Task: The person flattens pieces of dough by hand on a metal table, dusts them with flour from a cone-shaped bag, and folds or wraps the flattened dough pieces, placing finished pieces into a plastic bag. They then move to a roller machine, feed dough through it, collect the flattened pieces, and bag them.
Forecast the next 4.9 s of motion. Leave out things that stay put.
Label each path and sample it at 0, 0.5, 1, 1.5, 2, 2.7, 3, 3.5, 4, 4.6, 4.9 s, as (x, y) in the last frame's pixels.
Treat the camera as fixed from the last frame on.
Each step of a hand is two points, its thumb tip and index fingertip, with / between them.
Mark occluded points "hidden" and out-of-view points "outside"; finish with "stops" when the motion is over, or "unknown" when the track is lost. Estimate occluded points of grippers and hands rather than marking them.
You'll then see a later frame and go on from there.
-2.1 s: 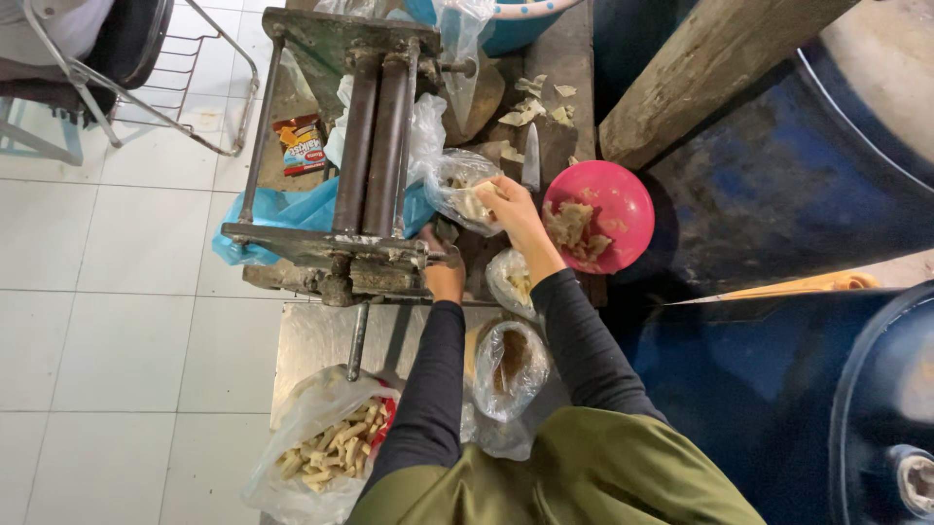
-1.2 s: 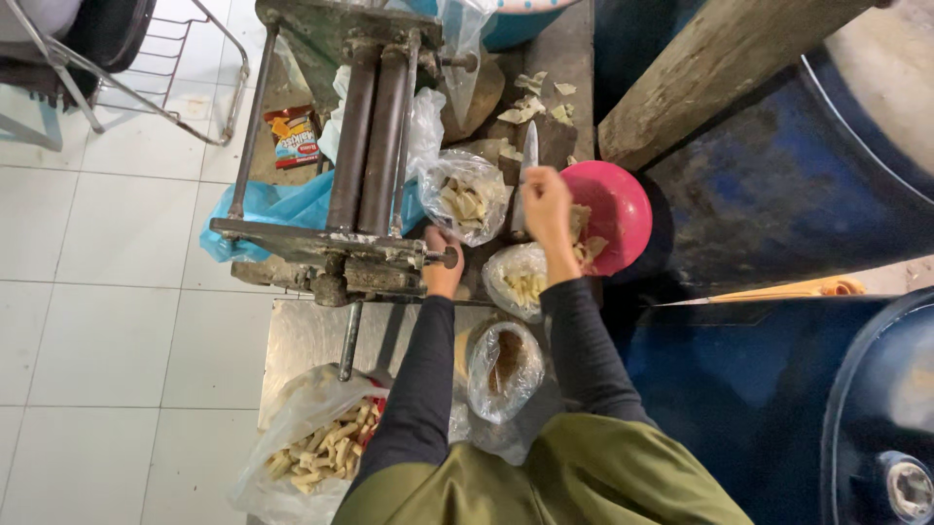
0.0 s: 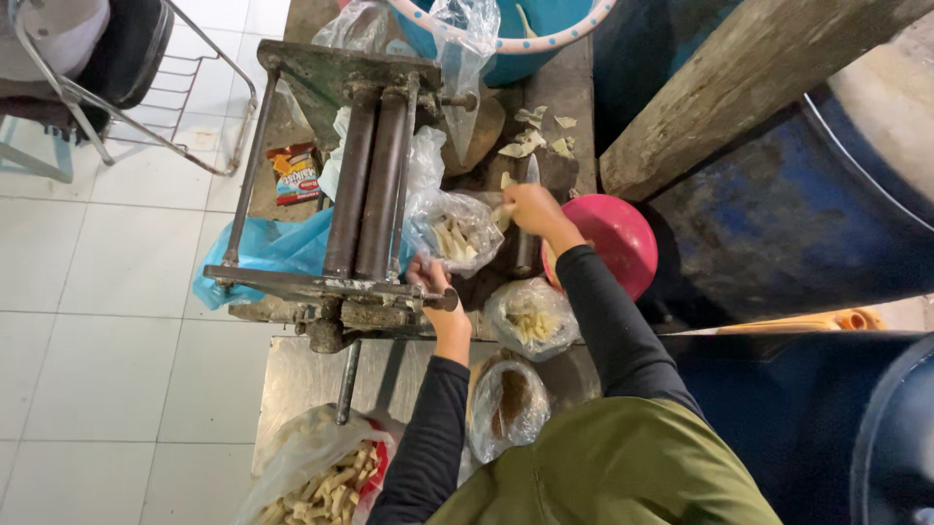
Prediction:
pink bowl with dough: (603, 249) (603, 249) (603, 249) (603, 249) (603, 249) (603, 249) (603, 249) (603, 249) (603, 249) (603, 249) (585, 242)
flat dough scrap: (504, 214) (508, 164) hidden hidden hidden hidden hidden hidden hidden hidden hidden
bunch of dough trimmings: (536, 134) (536, 134) (536, 134) (524, 119) (520, 115) (528, 117) (530, 124) (539, 127) (531, 122) (471, 224) hidden
left hand: (431, 253)/(424, 247) (454, 264)/(438, 258) (460, 263)/(446, 253) (455, 264)/(446, 254) (458, 266)/(441, 253) (470, 254)/(444, 237) (464, 259)/(441, 240) (477, 255)/(448, 236) (472, 254)/(441, 236) (473, 258)/(440, 239) (468, 263)/(436, 243)
right hand: (502, 196)/(497, 189) (497, 166)/(493, 154) (496, 153)/(497, 121) (519, 98)/(569, 100) (511, 95)/(520, 74) (512, 107)/(512, 72) (516, 132)/(492, 110) (525, 128)/(507, 102) (510, 128)/(505, 106) (502, 202)/(479, 185) (559, 184)/(566, 172)

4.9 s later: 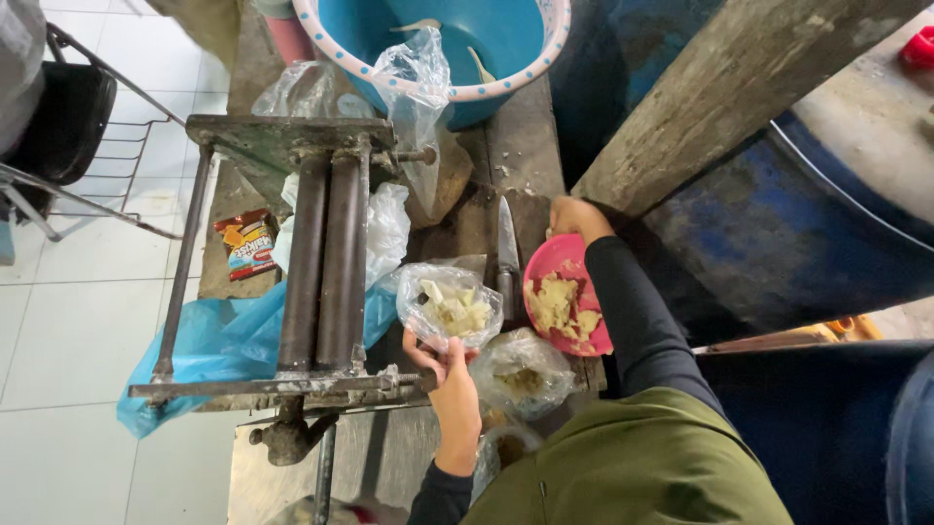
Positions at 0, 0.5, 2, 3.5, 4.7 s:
clear bag of dough scraps: (450, 308) (452, 306) outside (384, 481) (384, 481)
pink bowl with dough: (578, 295) (492, 216) stops
crumpled white plastic bag: (381, 227) (381, 227) (381, 227) (382, 198) (358, 219)
left hand: (453, 341)/(415, 321) (458, 339)/(419, 320) outside (365, 509)/(300, 497) (283, 485)/(236, 474)
right hand: (542, 232)/(548, 219) (535, 222)/(523, 199) (560, 263)/(560, 255) (356, 214)/(355, 194) (429, 101)/(462, 89)

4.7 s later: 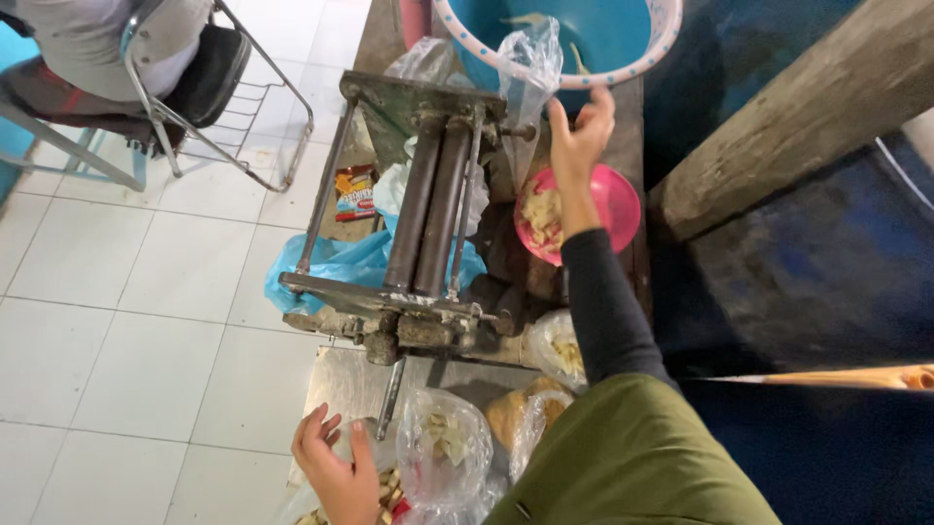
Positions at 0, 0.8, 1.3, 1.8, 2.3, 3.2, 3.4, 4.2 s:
cone-shaped bag of brown powder: (525, 105) (570, 110) (630, 107) (769, 454) outside outside outside outside
left hand: (359, 423)/(322, 404) (369, 412)/(333, 391) (389, 426)/(355, 401) (763, 434)/(763, 377) outside outside outside outside
right hand: (552, 91)/(586, 82) (640, 28)/(620, 25) (711, 55)/(700, 48) outside outside outside outside outside

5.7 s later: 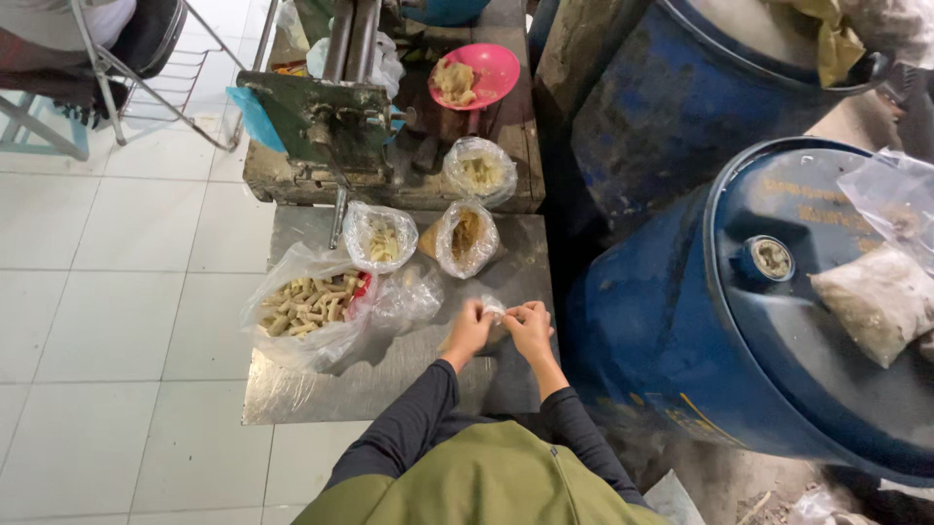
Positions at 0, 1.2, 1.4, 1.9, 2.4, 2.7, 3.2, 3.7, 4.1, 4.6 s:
cone-shaped bag of brown powder: (490, 321) (473, 338) stops
clear bag of pale yellow filling: (480, 171) (478, 175) (487, 170) (558, 170) (539, 266) (518, 278) (496, 264) (531, 351) (494, 310) (495, 306)
left hand: (500, 305)/(493, 299) (458, 150)/(442, 140) (469, 149)/(454, 154) (520, 113)/(504, 120) (568, 256)/(550, 194) (529, 272)/(536, 273) (511, 264)/(504, 258) (538, 324)/(541, 316) (493, 292)/(494, 285) (490, 288)/(490, 282)
right hand: (497, 313)/(502, 307) (505, 154)/(510, 151) (519, 146)/(525, 146) (624, 140)/(634, 121) (565, 205)/(566, 197) (538, 215)/(543, 175) (554, 311)/(560, 314) (554, 318)/(553, 303) (501, 320)/(503, 304) (505, 284)/(503, 277)

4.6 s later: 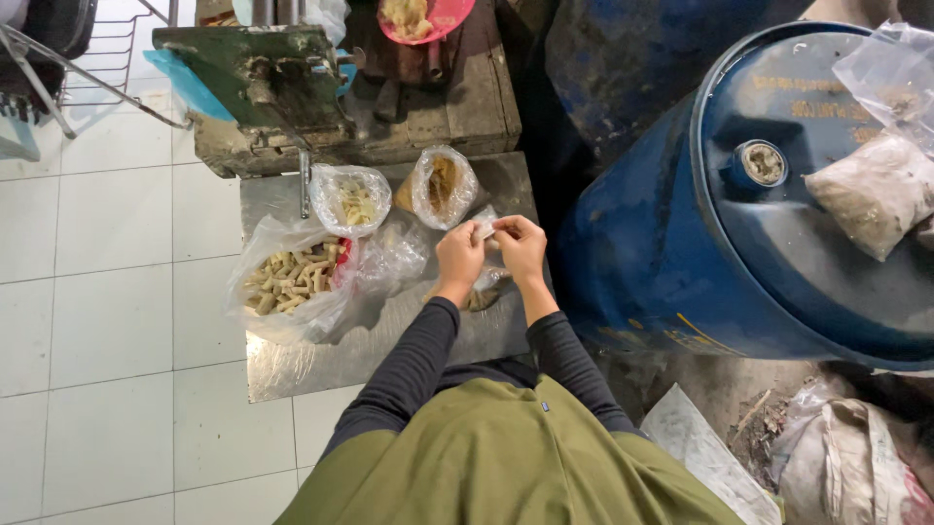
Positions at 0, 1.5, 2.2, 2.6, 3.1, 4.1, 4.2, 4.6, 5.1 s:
clear bag of pale yellow filling: (487, 248) (450, 231) stops
small metal spoon: hidden hidden hidden hidden hidden (465, 167) (464, 130) (468, 90) (463, 92)
left hand: (480, 229)/(478, 224) (434, 167)/(411, 169) (433, 167)/(429, 171) (423, 172)/(420, 177) (430, 171)/(429, 176) (420, 172)/(419, 177) (423, 169)/(420, 175) (430, 163)/(430, 163) (401, 170)/(401, 173)
right hand: (494, 223)/(491, 216) (446, 183)/(449, 170) (436, 172)/(446, 171) (449, 157)/(451, 156) (451, 161)/(452, 160) (479, 153)/(474, 154) (479, 121)/(476, 116) (465, 107)/(488, 96) (475, 142)/(469, 149)

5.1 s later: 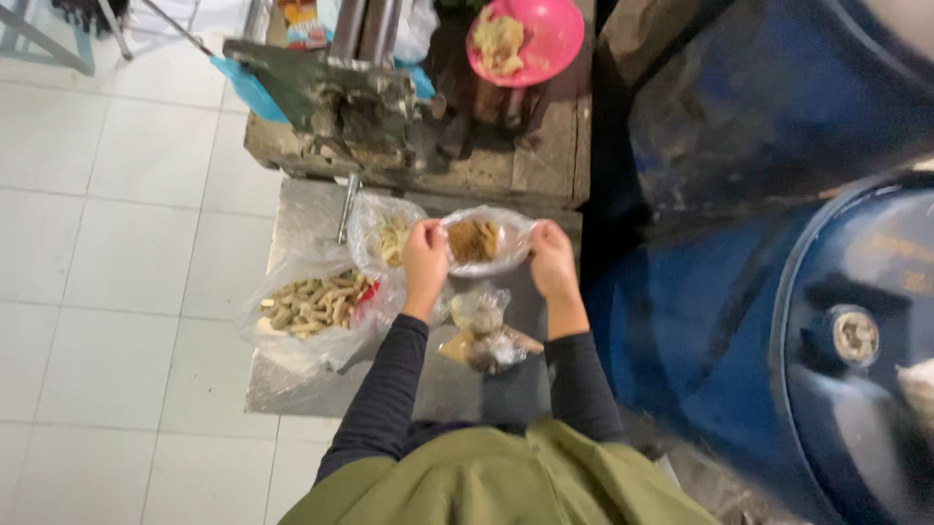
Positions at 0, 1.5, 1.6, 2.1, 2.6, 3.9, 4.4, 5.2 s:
plump clear bag of brown powder: (482, 241) (488, 248) (487, 253) (464, 245) (471, 247) (600, 390) (506, 243) (486, 250)
left hand: (444, 226)/(444, 227) (486, 271)/(464, 203) (489, 298)/(464, 208) (514, 227)/(490, 196) (527, 265)/(508, 218) (608, 369)/(619, 367) (519, 223)/(518, 220) (496, 217)/(489, 216)
right hand: (530, 218)/(521, 224) (497, 230)/(490, 216) (498, 233)/(489, 221) (464, 227)/(454, 207) (510, 233)/(497, 197) (610, 311)/(607, 311) (536, 256)/(540, 230) (506, 223)/(503, 215)

